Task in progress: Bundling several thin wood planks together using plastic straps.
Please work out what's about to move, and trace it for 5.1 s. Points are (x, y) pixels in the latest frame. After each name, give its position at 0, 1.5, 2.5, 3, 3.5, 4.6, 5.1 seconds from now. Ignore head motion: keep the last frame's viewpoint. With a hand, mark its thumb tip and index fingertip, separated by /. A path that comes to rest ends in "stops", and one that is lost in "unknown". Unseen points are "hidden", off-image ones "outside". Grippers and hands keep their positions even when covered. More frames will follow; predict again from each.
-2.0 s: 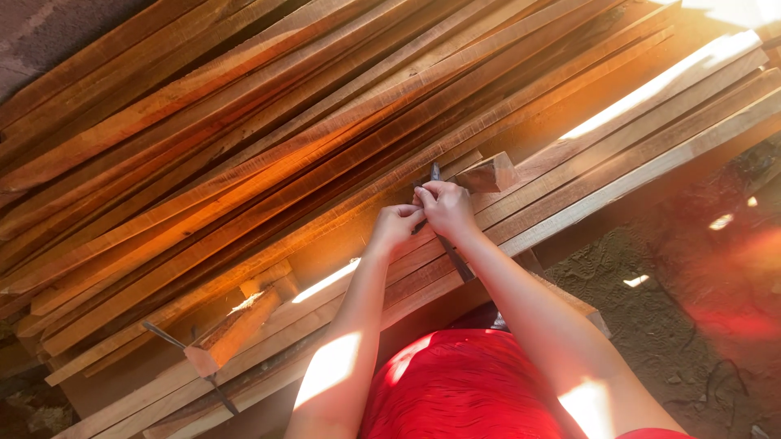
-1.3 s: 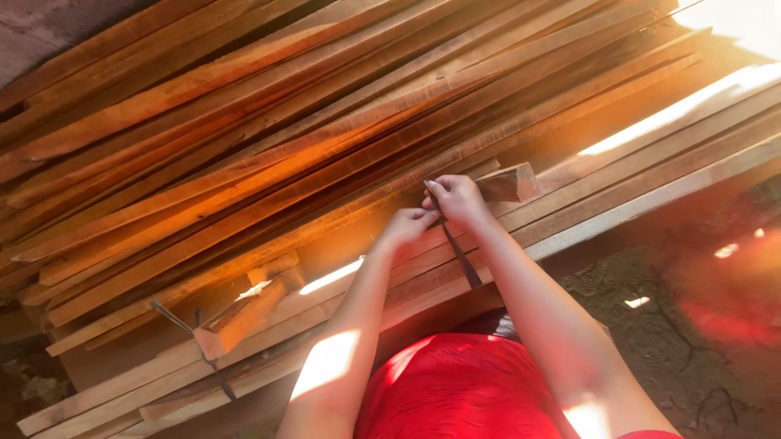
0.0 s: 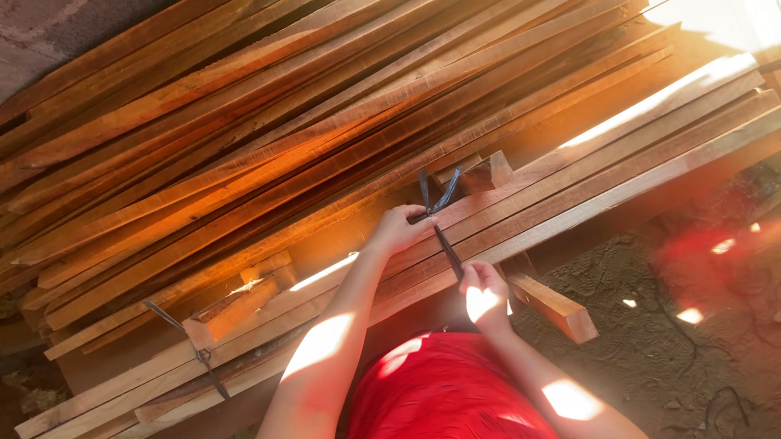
bundle of thin wood planks: (417, 260) (417, 260) (421, 265) (405, 272) (404, 278) (399, 280) (356, 316)
black plastic strap: (437, 227) (431, 215) (453, 187) (429, 206) stops
left hand: (433, 218)/(426, 211) (425, 216)/(423, 213) (418, 230)/(414, 220) (395, 265)/(369, 240) (400, 267)/(370, 242) (399, 318)/(372, 254) (184, 425)/(161, 401)
right hand: (467, 266)/(464, 263) (433, 228)/(437, 222) (413, 206)/(418, 193) (406, 245)/(416, 219) (410, 252)/(417, 221) (425, 317)/(390, 244) (279, 374)/(262, 353)

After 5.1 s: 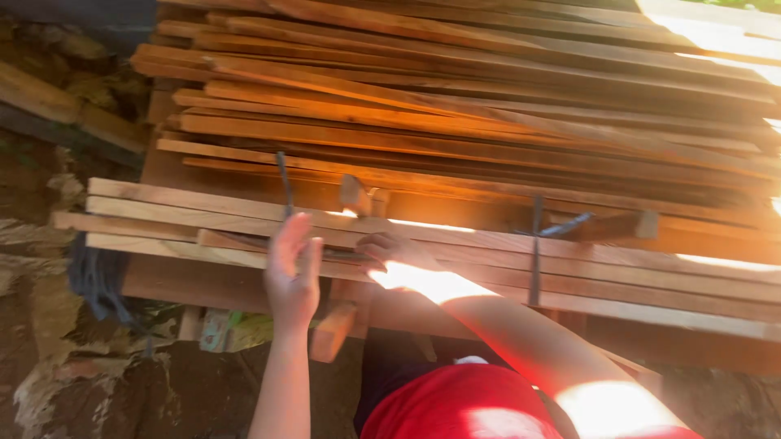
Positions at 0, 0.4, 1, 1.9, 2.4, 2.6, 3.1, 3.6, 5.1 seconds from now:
bundle of thin wood planks: (458, 266) (430, 258) (424, 254) (448, 256) (451, 260) (456, 260) (458, 255) (561, 256) (618, 275)
left hand: (316, 241)/(298, 216) (260, 251)/(282, 259) (268, 254)/(291, 263) (385, 330)/(398, 341) (400, 265)/(409, 268) (402, 265)/(416, 273) (408, 260)/(410, 269) (586, 280)/(582, 286) (710, 288)/(682, 243)
right hand: (365, 269)/(361, 245) (269, 230)/(304, 218) (273, 233)/(307, 232) (434, 248)/(444, 207) (444, 242)/(466, 237) (445, 242)/(453, 228) (466, 241)/(473, 214) (676, 288)/(656, 297) (731, 292)/(687, 289)

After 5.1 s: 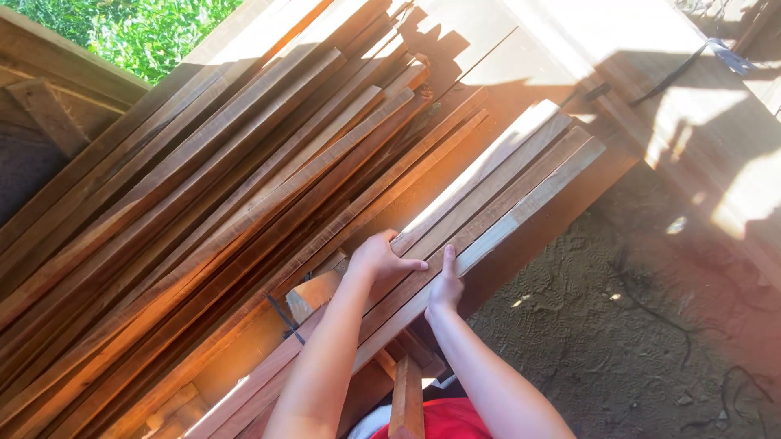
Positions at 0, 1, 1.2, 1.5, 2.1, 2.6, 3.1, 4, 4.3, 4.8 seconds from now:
bundle of thin wood planks: (366, 323) (277, 421) (268, 424) (259, 429) outside outside outside (328, 429) (340, 409) (343, 412)
black plastic strap: (295, 332) (295, 332) (295, 332) (295, 332) (295, 332) (295, 332) (295, 332) (295, 332) (366, 378) (365, 386)
left hand: (426, 271)/(396, 235) outside outside outside outside outside outside (331, 398)/(341, 378) (360, 364)/(370, 364) (365, 367)/(368, 370)
right hand: (451, 246)/(443, 251) (234, 420)/(246, 383) (216, 419)/(249, 388) (216, 436)/(259, 383) outside/(244, 438) outside outside (400, 398)/(389, 391) (366, 374)/(356, 380) (370, 375)/(362, 384)

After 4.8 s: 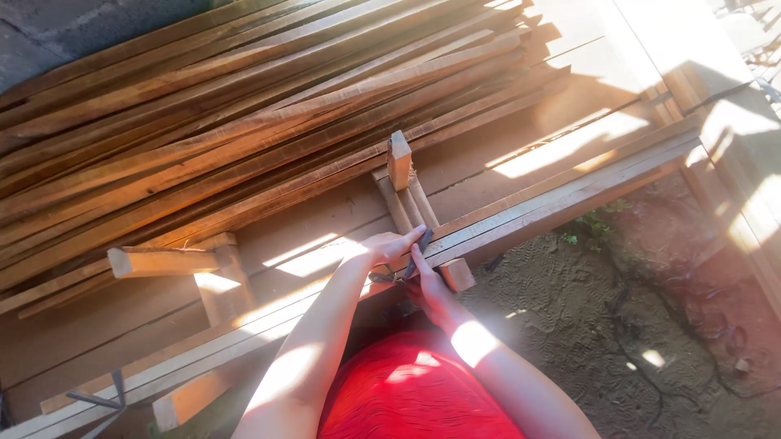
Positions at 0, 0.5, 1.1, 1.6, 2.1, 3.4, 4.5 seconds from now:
bundle of thin wood planks: (384, 274) (366, 281) (350, 290) (316, 304) (278, 332) (296, 329) (340, 324)
black plastic strap: (403, 268) (378, 272) stops
left hand: (425, 229)/(415, 249) (343, 320)/(312, 270) (305, 304)/(300, 296) (313, 327)/(280, 294) outside outside/(200, 414) (306, 347)/(325, 349)
right hand: (417, 251)/(402, 265) (342, 332)/(341, 305) (336, 319)/(326, 287) (303, 324)/(309, 292) (140, 383)/(166, 353) (212, 339)/(230, 326) (288, 303)/(306, 310)

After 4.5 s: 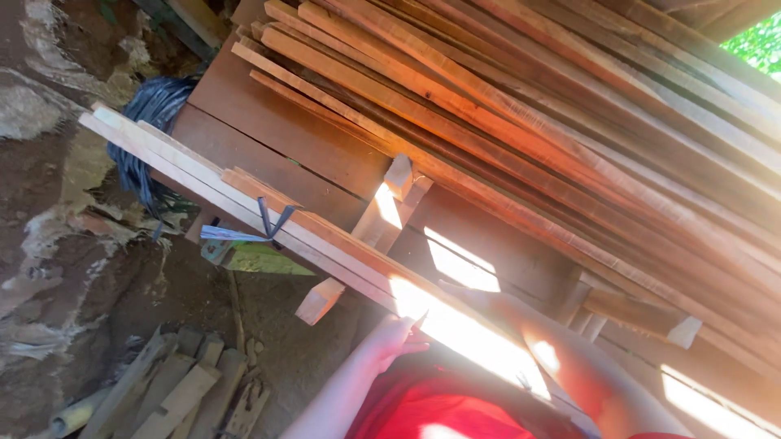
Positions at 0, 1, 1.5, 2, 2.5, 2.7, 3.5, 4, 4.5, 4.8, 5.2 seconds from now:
bundle of thin wood planks: (458, 329) (469, 298) (485, 315) (511, 317) (523, 307) (526, 310) (522, 326) (507, 307) (497, 302) (482, 312) (463, 289)
left hand: (420, 313)/(421, 323) (407, 279)/(411, 270) (453, 340)/(443, 346) (551, 339)/(555, 295) (557, 333)/(564, 290) (557, 332)/(564, 292) (478, 338)/(512, 308) (479, 332)/(513, 303) (488, 333)/(511, 299) (469, 390)/(488, 349) (284, 201)/(261, 217)
right hand: (445, 271)/(439, 283) (436, 256)/(463, 268) (497, 305)/(498, 301) (548, 377)/(528, 369) (589, 362)/(563, 351) (589, 360)/(566, 354) (535, 328)/(549, 318) (507, 262)/(521, 286) (502, 259)/(513, 274) (427, 257)/(429, 251) (317, 188)/(345, 182)

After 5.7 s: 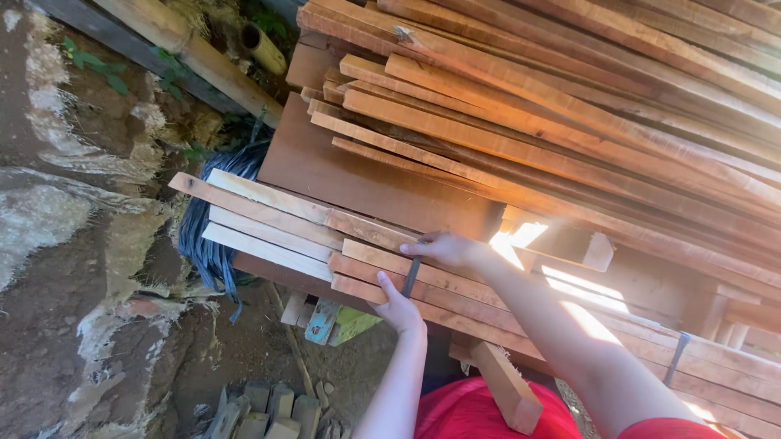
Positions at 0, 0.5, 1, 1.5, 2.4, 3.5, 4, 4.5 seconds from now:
bundle of thin wood planks: (586, 335) (582, 337) (620, 349) (625, 340) (616, 337) (678, 394) (647, 374) (640, 365)
left hand: (380, 274)/(364, 281) (379, 267)/(361, 272) (393, 327)/(391, 325) (535, 355)/(523, 348) (537, 333)/(541, 337) outside/(661, 424) (771, 419)/(712, 390) outside/(727, 393)
right hand: (405, 250)/(420, 247) (396, 257)/(417, 241) (585, 323)/(592, 308) (635, 339)/(678, 317) (644, 330)/(642, 314) (708, 418)/(705, 405) (709, 412)/(668, 389) (681, 390)/(636, 378)

